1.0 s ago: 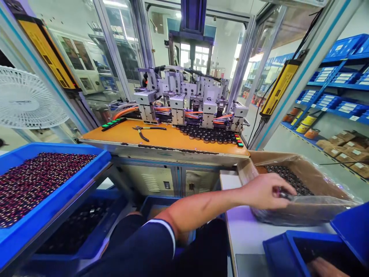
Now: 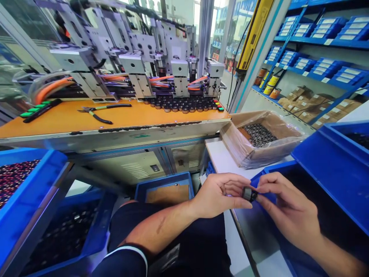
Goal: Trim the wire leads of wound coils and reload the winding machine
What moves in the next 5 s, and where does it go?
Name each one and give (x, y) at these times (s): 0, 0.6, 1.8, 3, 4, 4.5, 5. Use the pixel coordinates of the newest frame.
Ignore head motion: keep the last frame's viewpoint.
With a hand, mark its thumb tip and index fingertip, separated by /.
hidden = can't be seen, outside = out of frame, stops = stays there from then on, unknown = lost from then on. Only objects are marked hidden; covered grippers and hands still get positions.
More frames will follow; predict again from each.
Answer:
grey metal stator core: (247, 194) (248, 192) (249, 193) (250, 195) (242, 195) (237, 183) (229, 177)
black plastic end cap: (254, 195) (253, 193) (254, 195) (255, 197) (240, 193) (234, 183) (225, 176)
left hand: (255, 211)/(252, 187) (256, 208)/(251, 186) (259, 211)/(253, 187) (257, 213)/(253, 188) (244, 203)/(248, 193) (245, 202)/(239, 179) (237, 195)/(237, 172)

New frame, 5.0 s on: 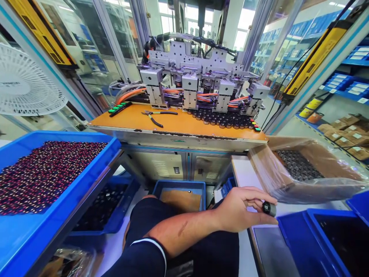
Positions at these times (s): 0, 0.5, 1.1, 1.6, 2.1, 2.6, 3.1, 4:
grey metal stator core: (271, 209) (281, 219) (293, 233) (293, 239) (300, 245) (298, 248) (302, 244) (198, 122)
black plastic end cap: (266, 207) (276, 217) (287, 229) (289, 237) (295, 243) (297, 252) (300, 248) (198, 123)
black plastic end cap: hidden (315, 235) (300, 237) (303, 244) (307, 250) (300, 245) (304, 240) (198, 120)
left hand: (285, 235)/(280, 206) (295, 244)/(287, 215) (308, 259)/(302, 228) (317, 272)/(304, 235) outside/(304, 237) outside/(310, 246) (311, 261)/(309, 232) (200, 126)/(201, 124)

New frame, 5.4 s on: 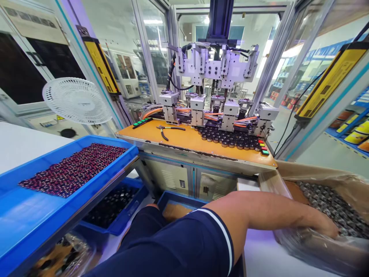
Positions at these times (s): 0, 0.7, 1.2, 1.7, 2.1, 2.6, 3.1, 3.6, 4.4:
grey metal stator core: hidden (291, 211) (251, 272) outside outside outside stops

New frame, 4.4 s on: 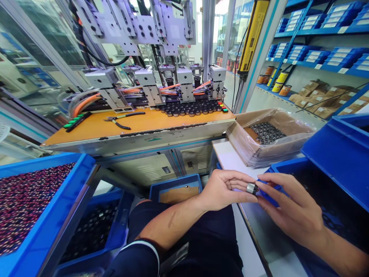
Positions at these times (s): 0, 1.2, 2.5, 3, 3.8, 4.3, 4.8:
grey metal stator core: (251, 188) (254, 192) (226, 170) (237, 188) (243, 191) (245, 197) (246, 195)
black plastic end cap: (255, 190) (255, 188) (223, 170) (234, 187) (239, 190) (240, 196) (242, 193)
black plastic end cap: hidden hidden hidden (245, 192) (250, 194) (251, 199) (252, 196)
left hand: (259, 206)/(254, 183) (264, 212)/(255, 182) (229, 183)/(233, 165) (243, 210)/(248, 182) (252, 210)/(249, 185) (253, 215)/(251, 189) (257, 218)/(250, 187)

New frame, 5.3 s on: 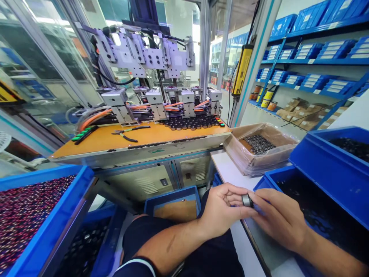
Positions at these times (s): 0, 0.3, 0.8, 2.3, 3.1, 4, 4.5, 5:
black-handled cutting pliers: (122, 133) (122, 133) (122, 133) (122, 133) (108, 136) (89, 127) (99, 87) (107, 59)
grey metal stator core: (246, 200) (229, 215) (160, 188) hidden hidden hidden hidden hidden
black plastic end cap: (243, 200) (228, 218) (159, 191) hidden hidden hidden hidden hidden
black plastic end cap: (250, 200) (231, 211) (161, 184) hidden hidden hidden hidden hidden
left hand: (259, 217)/(247, 193) (239, 230)/(237, 208) (153, 195)/(171, 177) (147, 188)/(151, 185) (94, 130)/(122, 140) (72, 111)/(105, 129) (119, 128)/(124, 136) (115, 128)/(119, 130)
right hand: (250, 209)/(247, 199) (239, 217)/(231, 213) (169, 191)/(156, 184) (166, 134)/(164, 122) (114, 133)/(112, 129) (93, 112)/(86, 140) unknown

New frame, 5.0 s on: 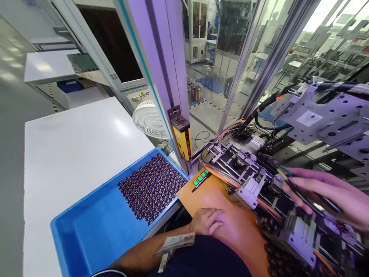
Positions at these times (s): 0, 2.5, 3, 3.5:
black-handled cutting pliers: (290, 180) hidden hidden outside

